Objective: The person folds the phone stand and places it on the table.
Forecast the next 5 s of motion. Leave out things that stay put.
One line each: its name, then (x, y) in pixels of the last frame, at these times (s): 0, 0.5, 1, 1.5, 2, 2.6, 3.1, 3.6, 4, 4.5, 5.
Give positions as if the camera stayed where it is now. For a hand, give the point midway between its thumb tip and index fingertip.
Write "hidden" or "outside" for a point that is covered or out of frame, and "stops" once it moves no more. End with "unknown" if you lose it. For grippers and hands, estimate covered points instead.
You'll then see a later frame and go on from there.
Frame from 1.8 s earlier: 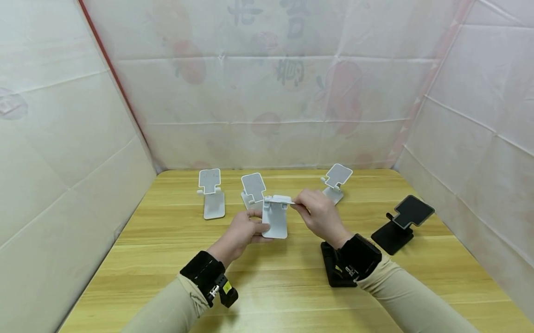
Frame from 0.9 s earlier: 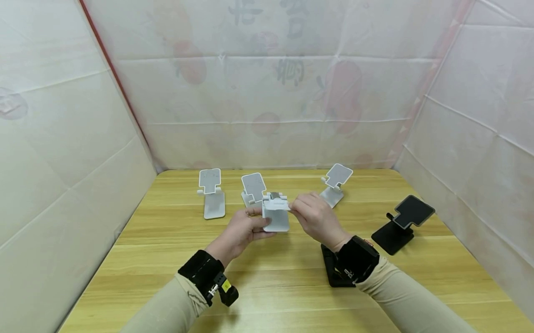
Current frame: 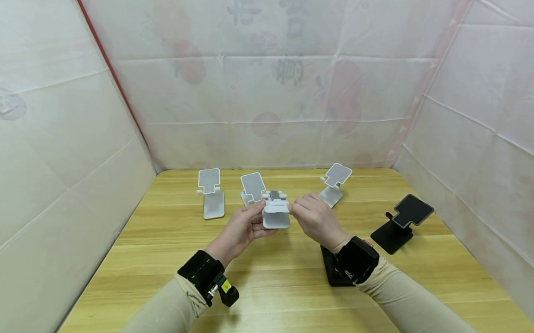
white folding phone stand: (276, 210) (276, 210) (276, 210) (275, 210) (275, 210) (277, 211) (276, 212) (278, 214) (279, 216) (281, 219) (284, 222)
left hand: (264, 203) (264, 207) (264, 209) (263, 209) (264, 211) (266, 212) (266, 213) (268, 215) (268, 218) (270, 222) (272, 226)
right hand: (287, 211) (288, 214) (287, 217) (284, 220) (283, 221) (286, 214) (284, 216) (284, 220) (285, 223) (288, 226) (292, 228)

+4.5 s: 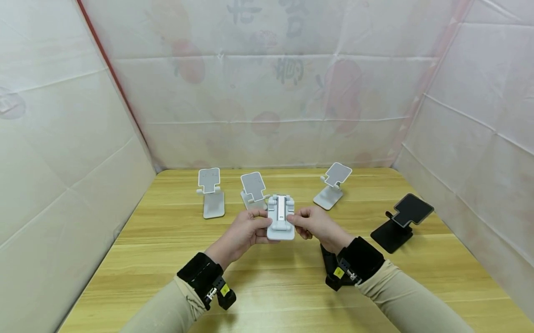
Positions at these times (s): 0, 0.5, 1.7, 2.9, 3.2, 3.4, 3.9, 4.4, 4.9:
white folding phone stand: (281, 218) (284, 222) (300, 249) (298, 256) stops
left hand: (270, 222) (272, 226) (247, 221) (240, 208) (240, 208) (240, 207) (245, 204) stops
right hand: (288, 226) (292, 228) (307, 253) (305, 262) stops

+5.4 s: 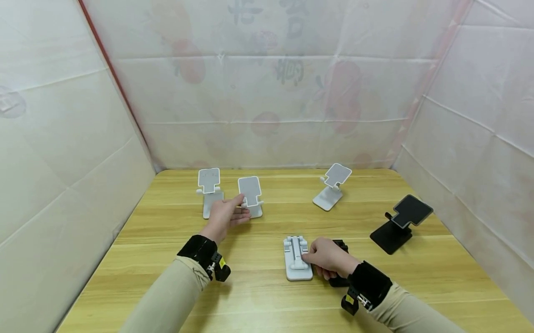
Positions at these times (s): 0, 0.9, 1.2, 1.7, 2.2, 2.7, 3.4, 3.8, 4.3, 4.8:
white folding phone stand: (250, 197) (250, 199) (249, 201) (261, 202) (273, 205) (279, 208) (282, 210) (281, 208) stops
left hand: (240, 200) (240, 198) (240, 200) (252, 203) (264, 207) (269, 211) (272, 211) (272, 208) (257, 208) (266, 214)
right hand: (304, 266) (304, 252) (304, 249) (299, 230) (290, 215) (285, 212) (287, 216) (287, 213) stops

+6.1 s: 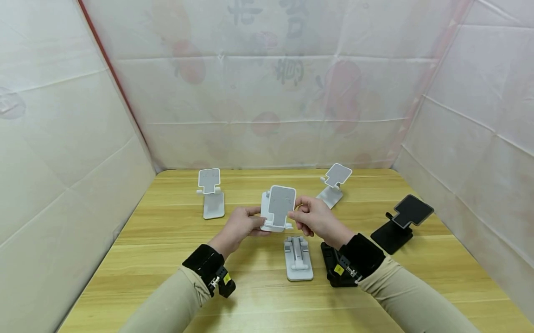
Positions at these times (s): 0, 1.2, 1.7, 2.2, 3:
left hand: (263, 217) (267, 219) (271, 220) (276, 221) (269, 219)
right hand: (286, 216) (288, 214) (291, 210) (298, 208) (290, 201)

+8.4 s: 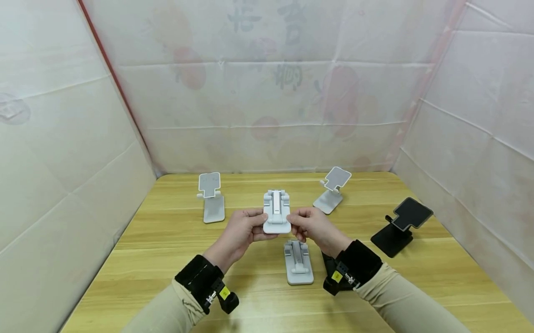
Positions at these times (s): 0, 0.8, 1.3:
white folding phone stand: (277, 212) (271, 223) (262, 242)
left hand: (267, 215) (262, 227) (254, 246)
right hand: (284, 224) (281, 232) (307, 212)

